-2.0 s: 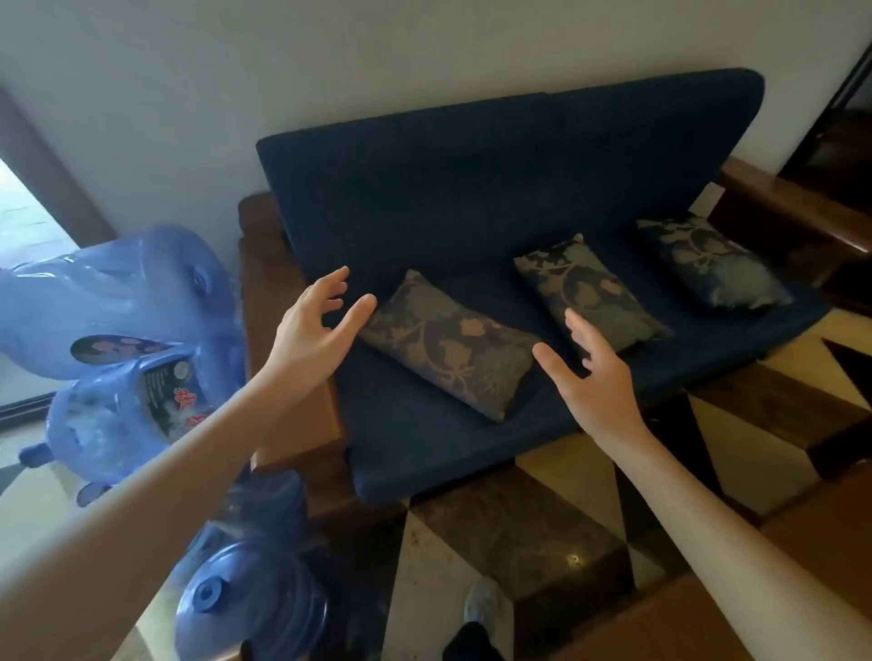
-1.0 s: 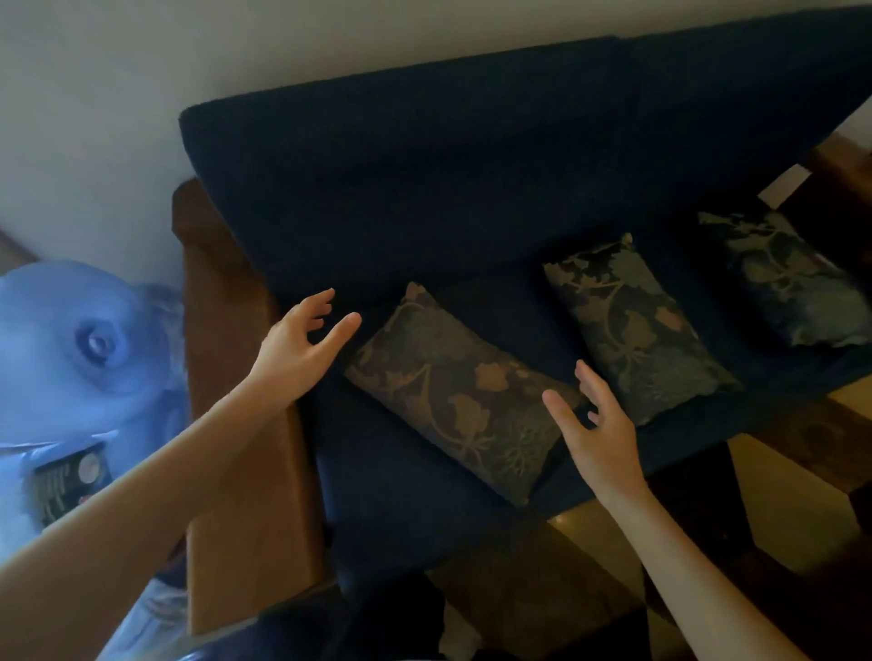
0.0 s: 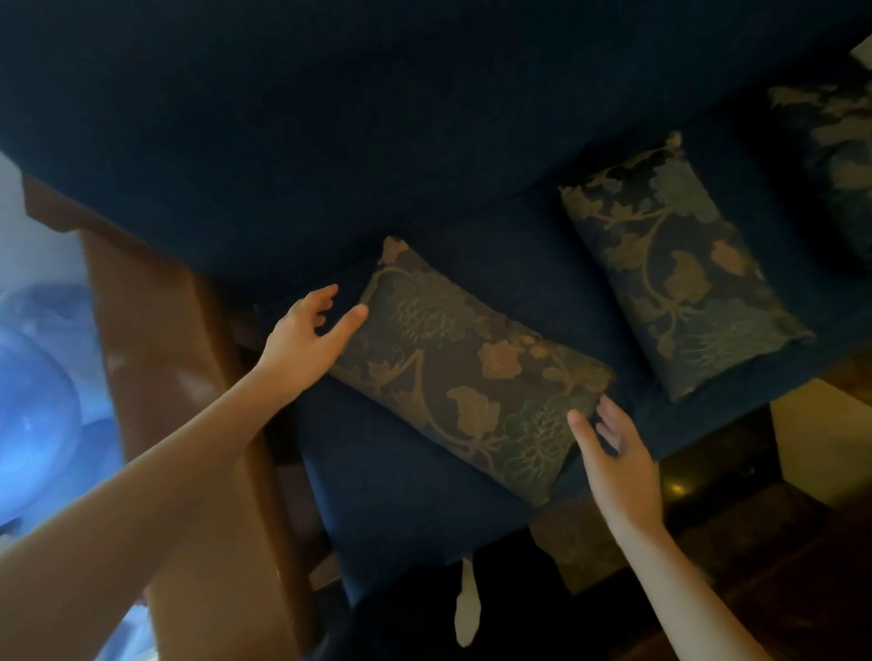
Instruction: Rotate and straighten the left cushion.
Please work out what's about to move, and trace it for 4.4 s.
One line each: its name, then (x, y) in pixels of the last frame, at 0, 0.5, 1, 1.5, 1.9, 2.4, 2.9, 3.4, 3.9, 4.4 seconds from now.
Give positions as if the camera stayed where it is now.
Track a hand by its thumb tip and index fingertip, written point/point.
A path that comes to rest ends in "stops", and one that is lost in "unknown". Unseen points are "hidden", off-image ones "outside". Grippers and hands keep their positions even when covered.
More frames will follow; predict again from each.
dark floral cushion: (466, 372) (466, 372) (466, 372) (463, 364) (460, 364) (464, 363) (463, 317) (423, 257) (400, 252) (397, 254)
left hand: (359, 307)/(334, 282) (388, 303)/(360, 287) (400, 306)/(371, 297) (398, 291)/(362, 286) (403, 291)/(373, 293) (387, 300)/(365, 301) (340, 306)/(319, 302) (306, 294)/(275, 295) (302, 288)/(267, 289) (302, 287)/(269, 290)
right hand: (574, 414)/(599, 392) (574, 403)/(591, 403) (579, 386)/(597, 394) (580, 380)/(597, 399) (577, 384)/(589, 402) (577, 378)/(586, 385) (574, 297)/(587, 287) (525, 197)/(537, 181) (493, 199)/(507, 185) (484, 202)/(500, 190)

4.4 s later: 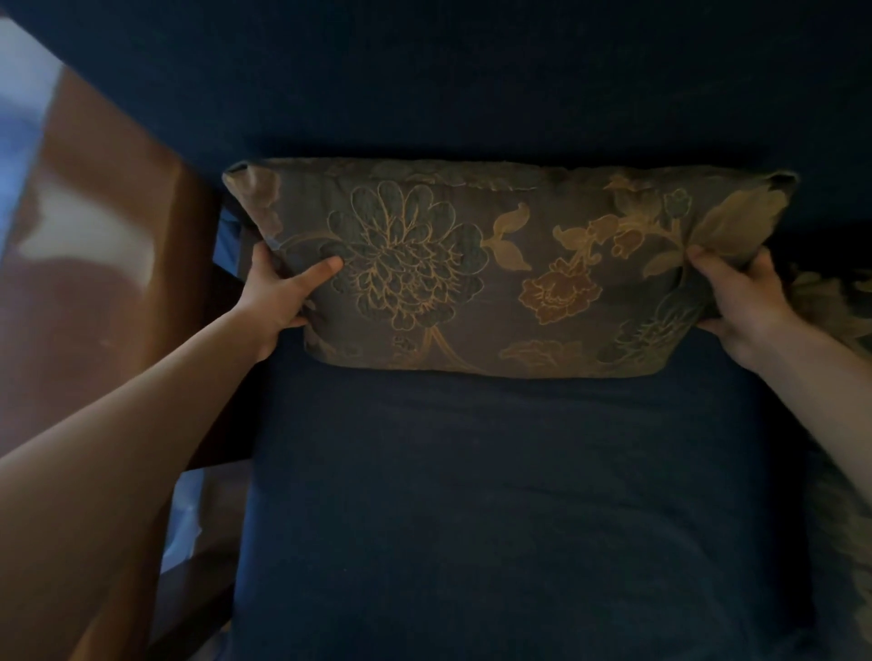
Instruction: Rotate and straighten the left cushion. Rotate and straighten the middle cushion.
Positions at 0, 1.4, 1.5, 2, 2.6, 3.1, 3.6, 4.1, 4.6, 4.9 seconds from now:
dark floral cushion: (504, 266) (481, 270) stops

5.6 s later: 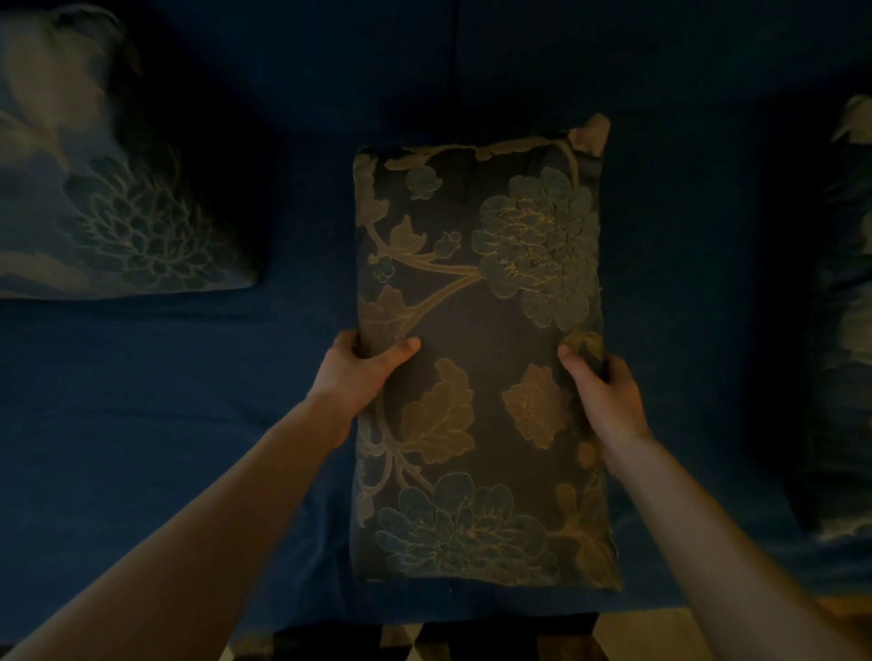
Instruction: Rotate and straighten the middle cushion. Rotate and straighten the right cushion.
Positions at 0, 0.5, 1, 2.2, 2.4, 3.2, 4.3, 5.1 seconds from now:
dark floral cushion: (481, 361) (491, 381) (525, 342) (468, 132) (446, 138) (438, 141) (421, 159) (421, 159)
left hand: (414, 337)/(374, 328) (409, 367)/(376, 359) (445, 396)/(428, 398) (459, 240)/(458, 250) (446, 241)/(447, 255) (450, 244)/(448, 266) unknown
right hand: (563, 345)/(582, 345) (570, 351)/(586, 343) (570, 234)/(587, 224) (433, 8)/outside (432, 32)/outside (441, 35)/outside unknown

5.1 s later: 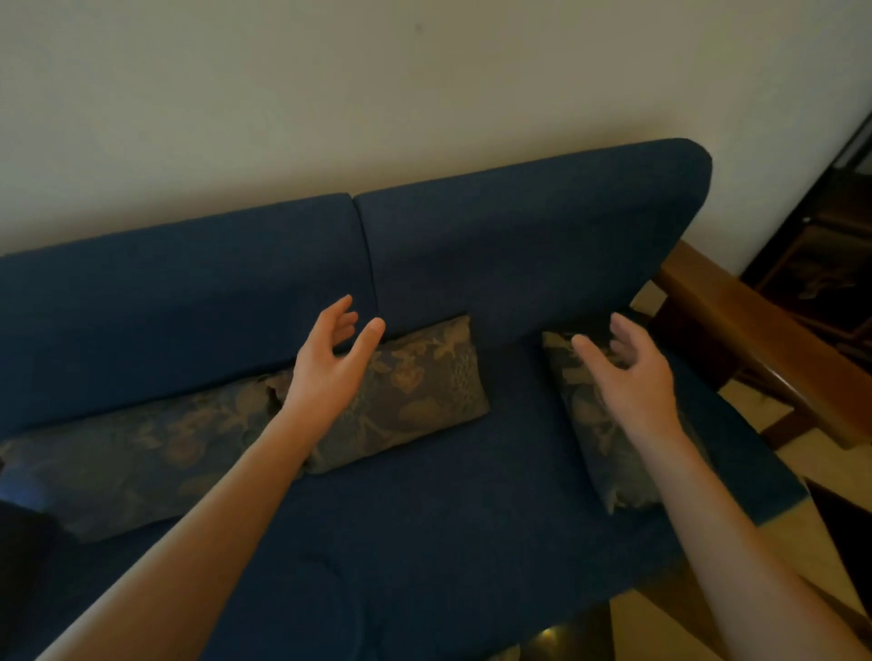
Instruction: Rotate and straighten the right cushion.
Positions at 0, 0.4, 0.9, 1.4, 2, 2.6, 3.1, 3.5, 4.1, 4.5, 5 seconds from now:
dark floral cushion: (616, 420) (616, 420) (616, 420) (616, 420) (616, 420) (616, 420) (616, 420) (622, 412) (619, 413) (627, 398) (603, 359)
left hand: (376, 320)/(350, 294) (436, 339)/(404, 306) (632, 367)/(570, 340) (707, 357)/(645, 337) (646, 318)/(622, 310) (632, 321)/(600, 322) (604, 363)/(572, 371) (596, 385)/(571, 394) (597, 387)/(570, 397) (605, 392)/(582, 406) (614, 388)/(604, 398)
right hand: (576, 333)/(612, 308) (693, 390)/(729, 363) (867, 438)/outside outside (797, 345)/(790, 333) (729, 335)/(732, 328) (684, 365)/(688, 367) (660, 380)/(667, 387) (652, 380)/(652, 387) (649, 364)/(646, 360) (623, 329)/(611, 316)

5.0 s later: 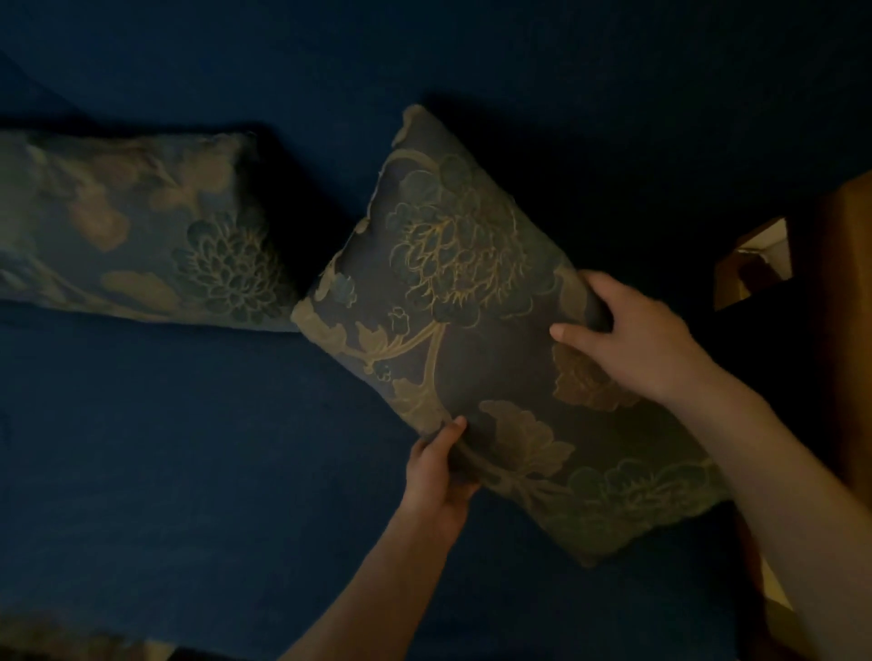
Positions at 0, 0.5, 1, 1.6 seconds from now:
dark floral cushion: (504, 354) (515, 266) (496, 246) (474, 243)
left hand: (469, 424)/(463, 421) (487, 333)/(488, 342) (476, 306)/(481, 320) (462, 314)/(467, 326)
right hand: (549, 325)/(562, 275) (487, 202)/(479, 163) (467, 186)/(454, 158) (458, 204)/(443, 177)

